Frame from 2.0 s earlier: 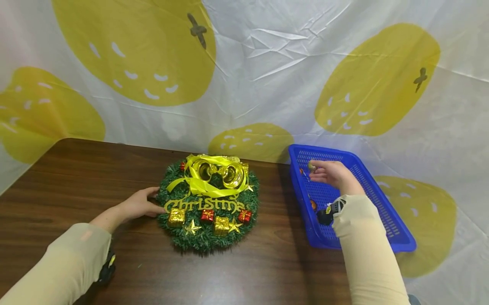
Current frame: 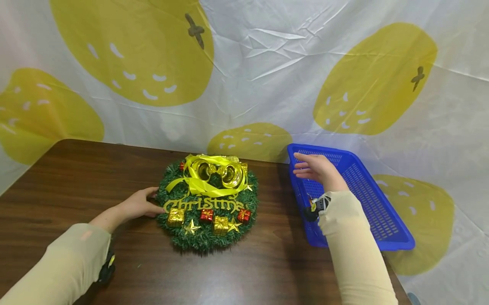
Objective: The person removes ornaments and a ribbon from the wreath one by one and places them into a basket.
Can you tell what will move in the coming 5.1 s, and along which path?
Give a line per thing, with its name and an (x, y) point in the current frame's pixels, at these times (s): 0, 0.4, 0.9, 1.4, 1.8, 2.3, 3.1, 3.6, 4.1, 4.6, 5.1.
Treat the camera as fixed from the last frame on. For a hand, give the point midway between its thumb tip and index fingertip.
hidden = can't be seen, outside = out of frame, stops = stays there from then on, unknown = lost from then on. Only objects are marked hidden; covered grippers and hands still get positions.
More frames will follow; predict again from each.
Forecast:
small gold ball ornament: (346, 218) (361, 237) stops
yellow satin ribbon: (208, 176) (208, 176) (208, 176) (208, 176) (208, 176) (213, 177) (219, 177) (225, 170) (234, 169) (248, 165) (260, 159)
right hand: (296, 156) (273, 156) (256, 165) (245, 171) (244, 174) (247, 175) (256, 171) (264, 161) (271, 152) (280, 145) (292, 141)

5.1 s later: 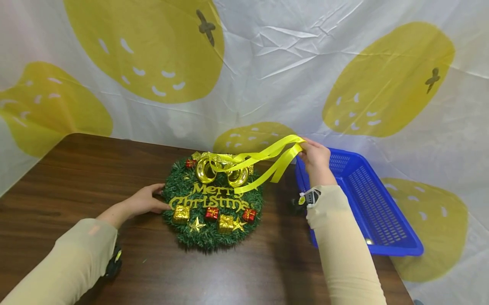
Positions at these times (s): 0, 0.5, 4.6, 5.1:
yellow satin ribbon: (267, 159) (277, 171) (342, 178) (337, 184)
right hand: (300, 142) (310, 142) (364, 157) (355, 167)

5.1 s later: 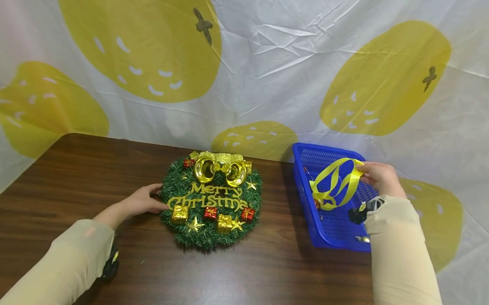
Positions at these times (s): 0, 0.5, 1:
yellow satin ribbon: (335, 183) (325, 201) (325, 201)

